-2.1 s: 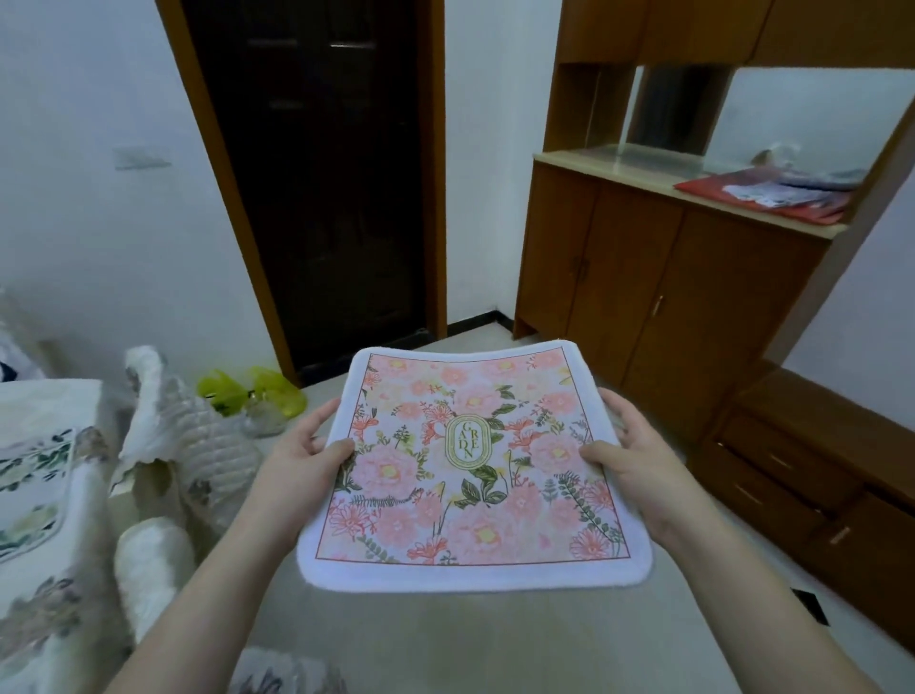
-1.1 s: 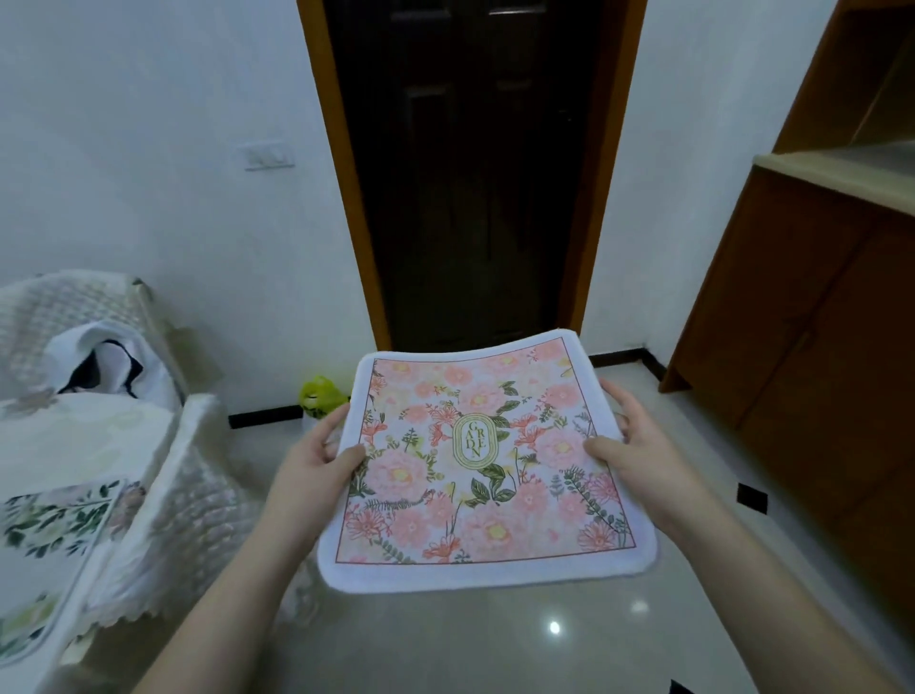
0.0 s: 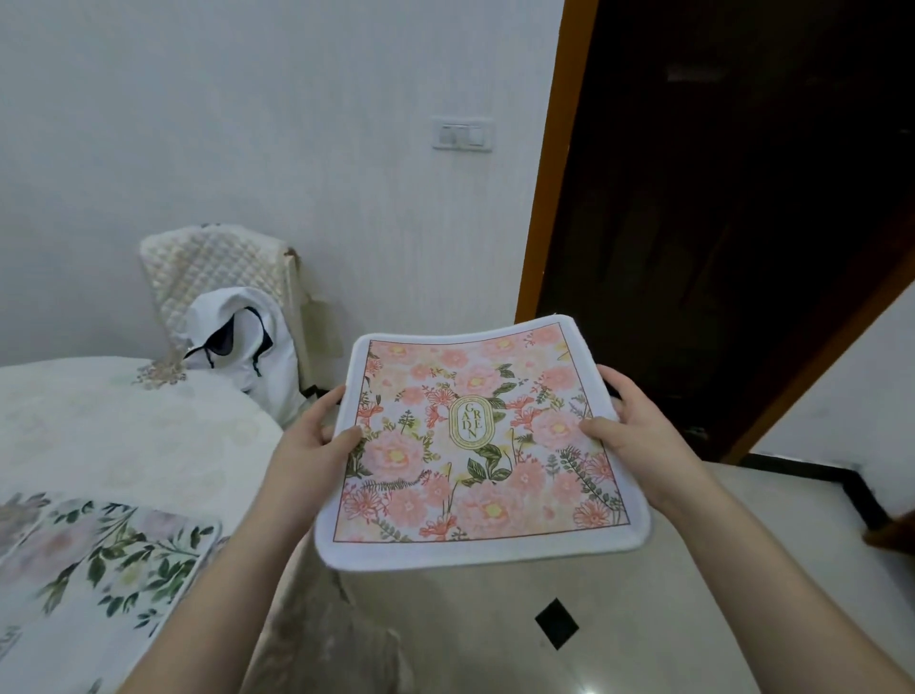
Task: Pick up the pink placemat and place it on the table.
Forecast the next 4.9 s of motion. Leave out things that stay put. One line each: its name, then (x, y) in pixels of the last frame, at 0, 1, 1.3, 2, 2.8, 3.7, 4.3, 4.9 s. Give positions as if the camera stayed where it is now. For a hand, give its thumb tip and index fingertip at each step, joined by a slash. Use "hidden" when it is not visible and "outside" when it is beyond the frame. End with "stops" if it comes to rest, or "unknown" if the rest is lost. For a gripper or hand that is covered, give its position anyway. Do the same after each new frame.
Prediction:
pink floral placemat: (475, 434) (423, 297) (357, 284) (287, 261) (218, 256) (93, 335) (67, 385) (83, 407)
left hand: (356, 427)/(351, 384) (344, 309)/(334, 279) (281, 297)/(262, 275) (218, 278)/(199, 258) (163, 288)/(136, 261) (65, 391)/(12, 401) (92, 423)/(54, 457) (132, 420)/(118, 439)
right hand: (575, 422)/(586, 366) (476, 281)/(473, 248) (410, 265)/(404, 234) (334, 245)/(323, 219) (254, 239)/(232, 218) (109, 294)/(76, 285) (33, 353)/(20, 358) (18, 394)/(12, 403)

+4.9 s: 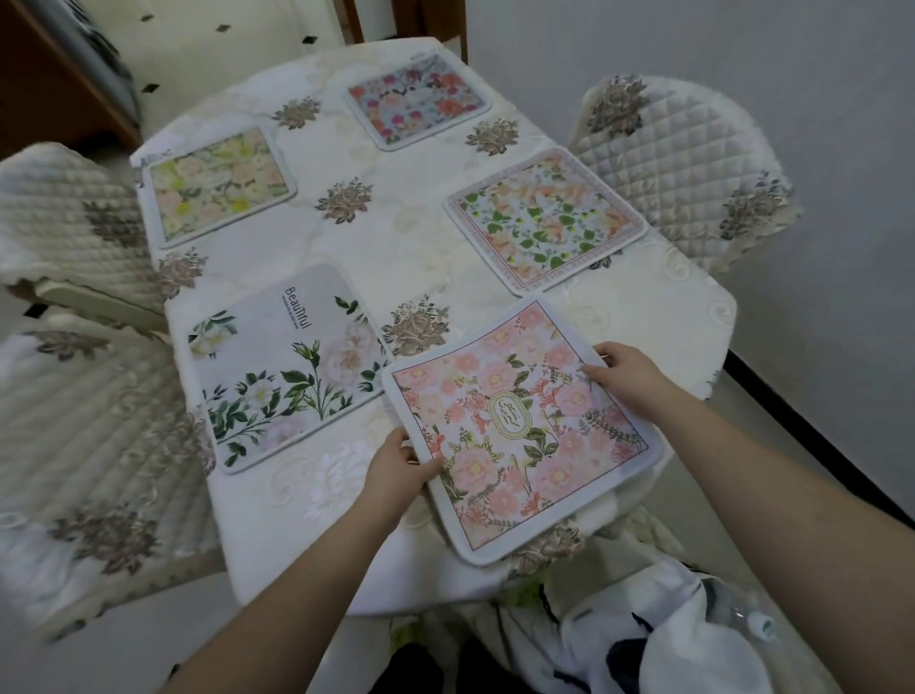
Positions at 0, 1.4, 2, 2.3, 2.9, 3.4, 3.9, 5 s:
left hand: (442, 458)/(423, 435) (439, 468)/(417, 503) (436, 411)/(431, 390) (454, 409)/(440, 376) (453, 409)/(440, 374) (453, 411)/(439, 371) (455, 411)/(441, 371) (491, 432)/(498, 388)
right hand: (584, 366)/(583, 359) (608, 392)/(601, 359) (492, 388)/(487, 363) (458, 394)/(454, 365) (456, 393)/(453, 359) (519, 354)/(534, 319) (591, 371)/(604, 342) (558, 443)/(579, 409)

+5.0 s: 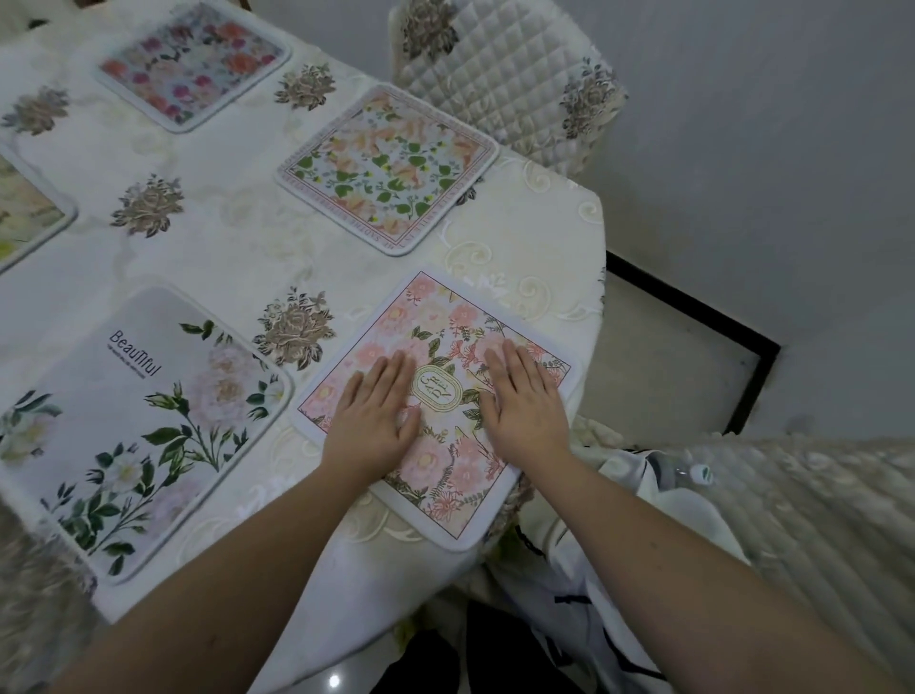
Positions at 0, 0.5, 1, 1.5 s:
left hand: (415, 407)/(406, 359) (355, 424)/(341, 381) (469, 488)/(456, 446) (402, 493)/(386, 440)
right hand: (486, 391)/(494, 350) (543, 382)/(555, 346) (470, 439)/(477, 398) (492, 454)/(496, 408)

